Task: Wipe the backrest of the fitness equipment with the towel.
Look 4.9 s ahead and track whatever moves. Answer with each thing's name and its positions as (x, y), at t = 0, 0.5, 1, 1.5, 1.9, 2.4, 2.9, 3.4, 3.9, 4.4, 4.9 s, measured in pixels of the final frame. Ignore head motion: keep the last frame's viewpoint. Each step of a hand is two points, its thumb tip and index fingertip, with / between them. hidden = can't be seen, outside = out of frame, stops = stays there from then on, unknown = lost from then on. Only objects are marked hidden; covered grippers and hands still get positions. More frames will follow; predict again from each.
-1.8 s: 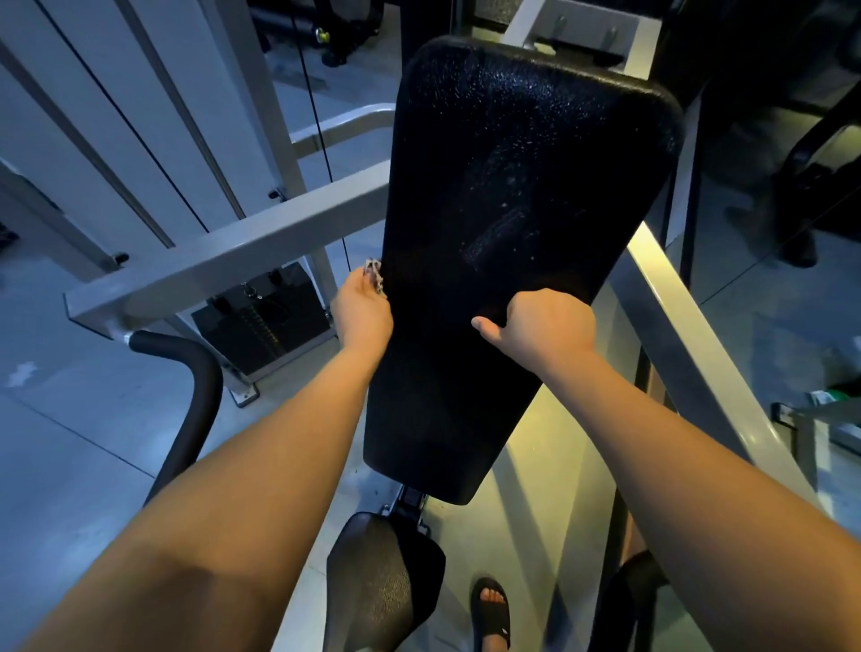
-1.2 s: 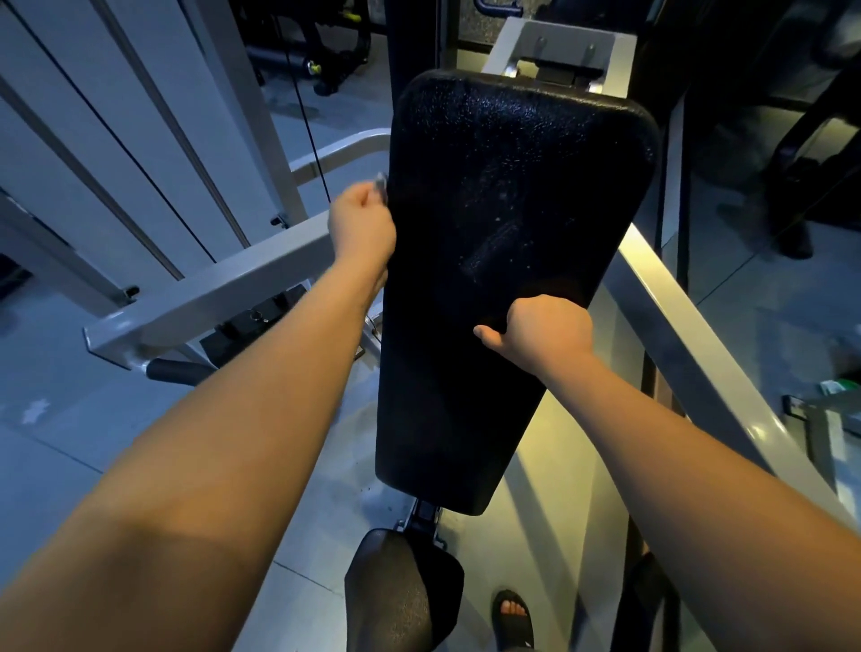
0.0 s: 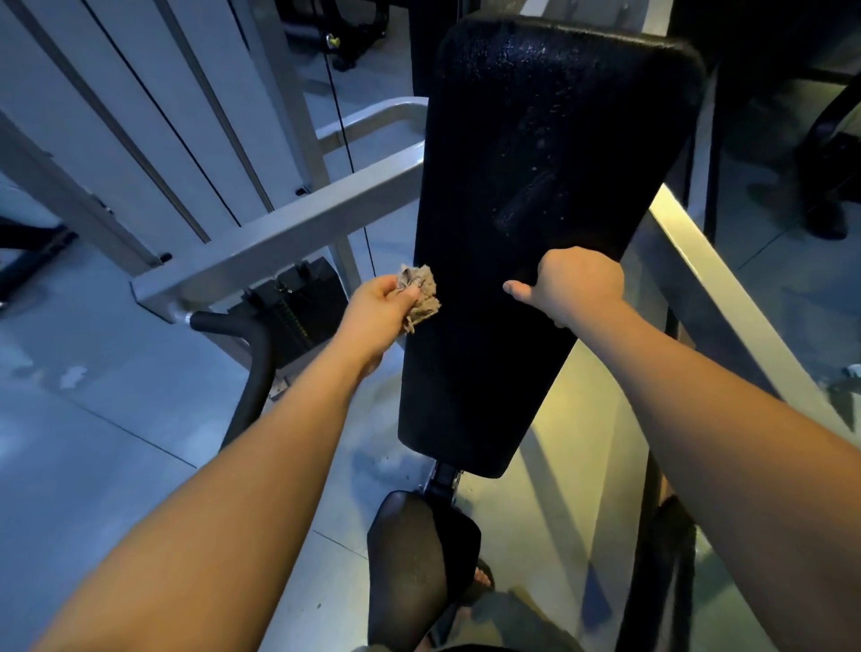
small beige towel: (418, 294) (492, 348) (570, 359) (573, 281) (517, 299) (517, 289) (554, 258) (564, 265) (591, 262) (641, 243) (648, 246)
left hand: (414, 291)/(424, 295) (477, 323)/(498, 331) (533, 329)/(527, 324) (479, 308)/(434, 236) (466, 312)/(432, 236) (467, 314)/(431, 232) (488, 315)/(433, 233) (497, 316)/(435, 234) (529, 302)/(438, 238) (533, 292)/(439, 243) (534, 292)/(439, 245)
right hand: (503, 280)/(555, 306) (519, 343)/(510, 345) (586, 349)/(591, 338) (568, 288)/(586, 267) (505, 316)/(504, 297) (521, 302)/(518, 291) (565, 261)/(562, 251) (581, 270)/(579, 255) (614, 267)/(610, 261) (648, 248)/(648, 227) (652, 253)/(647, 229)

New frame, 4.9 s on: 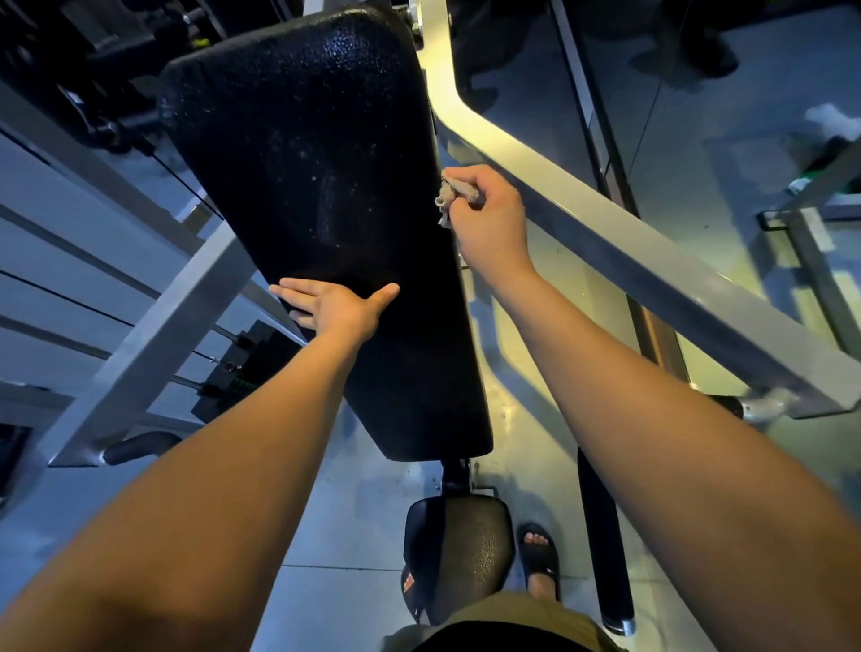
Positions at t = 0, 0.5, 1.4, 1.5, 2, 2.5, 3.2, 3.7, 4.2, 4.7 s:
small beige towel: (453, 198) (461, 234) (449, 183) (441, 148) (421, 222) (426, 153) (361, 134) (361, 128) (379, 175) (395, 95)
left hand: (394, 283)/(284, 282) (393, 283)/(283, 283) (390, 285)/(280, 282) (388, 292)/(278, 282) (264, 278)/(236, 251) (209, 210)/(158, 135) (237, 160)/(155, 60) (228, 160)/(149, 54) stops
right hand: (462, 202)/(443, 183) (468, 243)/(452, 228) (454, 201)/(441, 182) (447, 169)/(431, 144) (416, 212)/(415, 209) (434, 158)/(423, 132) (395, 146)/(379, 142) (394, 131)/(382, 135) (409, 173)/(401, 170) (424, 52)/(436, 61)

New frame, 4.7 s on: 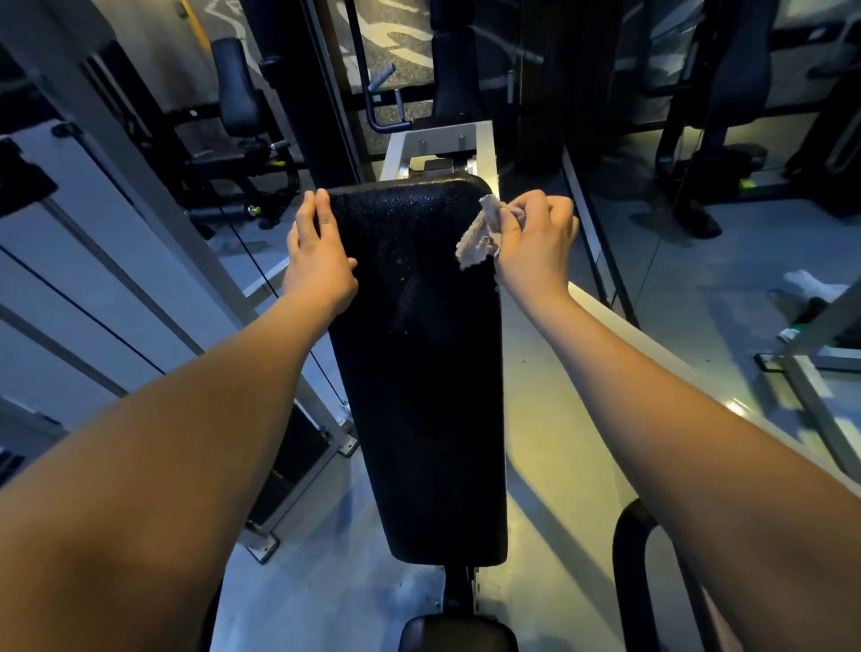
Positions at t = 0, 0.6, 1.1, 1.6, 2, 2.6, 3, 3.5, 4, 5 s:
small beige towel: (482, 233) (499, 200) (455, 164) (440, 170) (439, 248) (421, 190) (488, 220) (404, 172) (335, 190) (374, 181)
left hand: (344, 261)/(315, 189) (342, 261)/(314, 188) (341, 259)/(314, 187) (341, 260)/(314, 189) (341, 260)/(314, 189) (341, 261)/(316, 188) (340, 262)/(314, 188) (349, 257)/(292, 192) (348, 256)/(306, 206) (345, 255)/(293, 208)
right hand: (508, 210)/(514, 215) (511, 207)/(496, 195) (475, 175)/(465, 172) (477, 188)/(454, 180) (464, 288)/(444, 286) (456, 208)/(425, 199) (471, 251)/(484, 235) (429, 185)/(425, 179) (372, 200)/(345, 197) (407, 196)/(393, 188)

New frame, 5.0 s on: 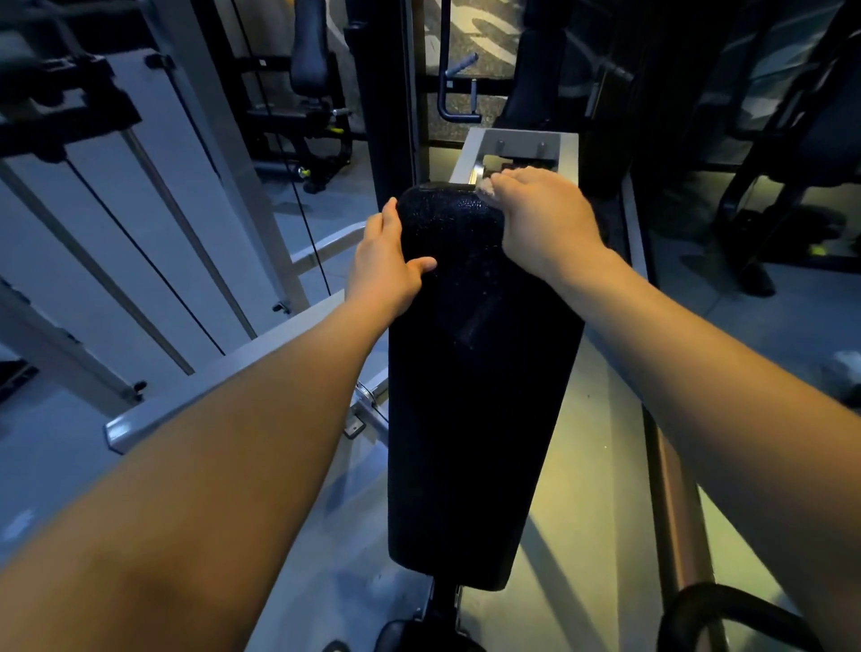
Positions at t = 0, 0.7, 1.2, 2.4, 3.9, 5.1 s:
small beige towel: (486, 185) (487, 295) (504, 229) (452, 381) (441, 253) (406, 303)
left hand: (431, 255)/(388, 195) (427, 259)/(387, 197) (428, 259)/(391, 197) (426, 259)/(388, 199) (425, 259)/(391, 196) (394, 348)/(407, 323)
right hand: (518, 210)/(503, 197) (496, 318)/(488, 296) (542, 249)/(523, 223) (461, 387)/(464, 383) (470, 272)/(460, 260) (425, 304)/(422, 299)

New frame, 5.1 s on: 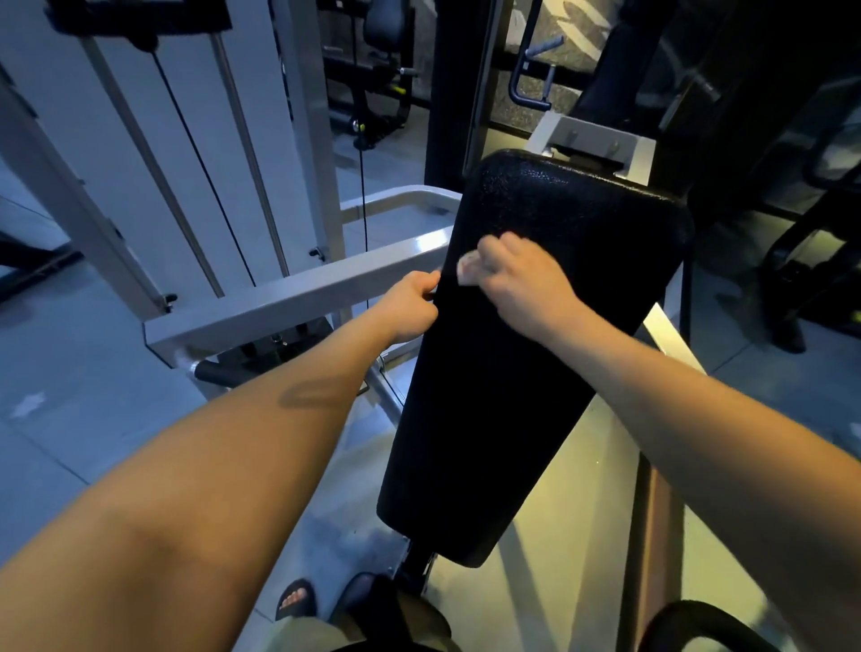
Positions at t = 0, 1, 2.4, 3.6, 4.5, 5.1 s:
small beige towel: (468, 268) (438, 249) (488, 278) (492, 319) (576, 172) (554, 145)
left hand: (442, 310)/(460, 289) (438, 312)/(443, 280) (437, 374)/(426, 334) (461, 298)/(466, 313) (577, 138)/(552, 176) (527, 124)/(509, 172)
right hand: (488, 272)/(483, 267) (457, 271)/(451, 262) (508, 285)/(495, 282) (528, 285)/(528, 301) (624, 144)/(622, 179) (631, 152)/(628, 185)

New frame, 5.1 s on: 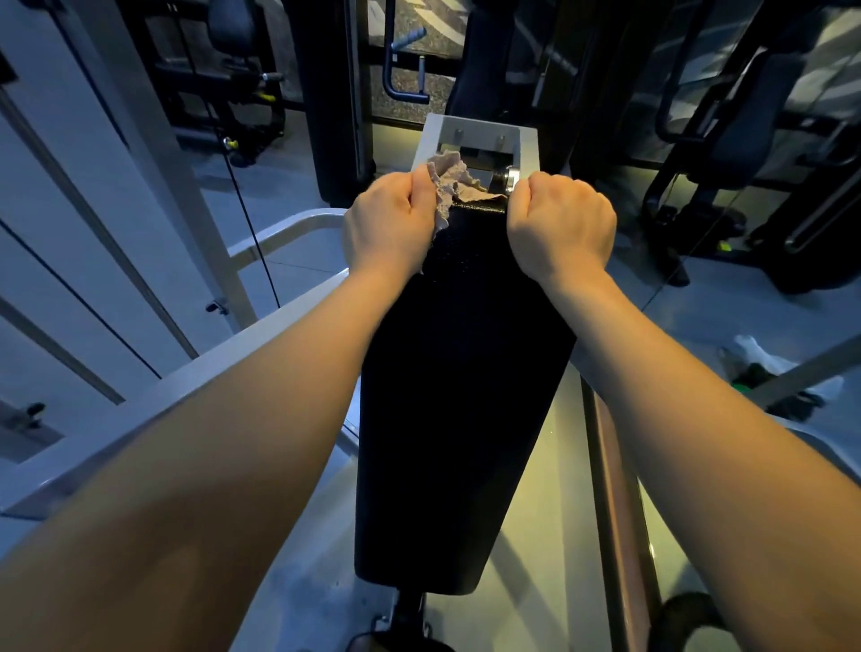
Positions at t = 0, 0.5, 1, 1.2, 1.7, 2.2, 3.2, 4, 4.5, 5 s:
small beige towel: (452, 183) (429, 197) (373, 257) (377, 248) (388, 222) (399, 193) (384, 346) (398, 248) (388, 246) (432, 394)
left hand: (419, 165)/(411, 218) (394, 192)/(401, 181) (363, 276)/(373, 274) (286, 253)/(290, 220) (426, 180)/(436, 194) (383, 194)/(401, 186) (345, 291)/(380, 307) (356, 160)/(388, 179) (418, 284)/(396, 229) (430, 432)/(451, 383)
right hand: (532, 180)/(536, 212) (531, 180)/(533, 213) (531, 182)/(534, 212) (532, 183)/(535, 214) (531, 182)/(536, 214) (470, 188)/(484, 212) (471, 189)/(484, 213) (472, 191)/(485, 211) (495, 287)/(496, 232) (512, 408)/(511, 396)

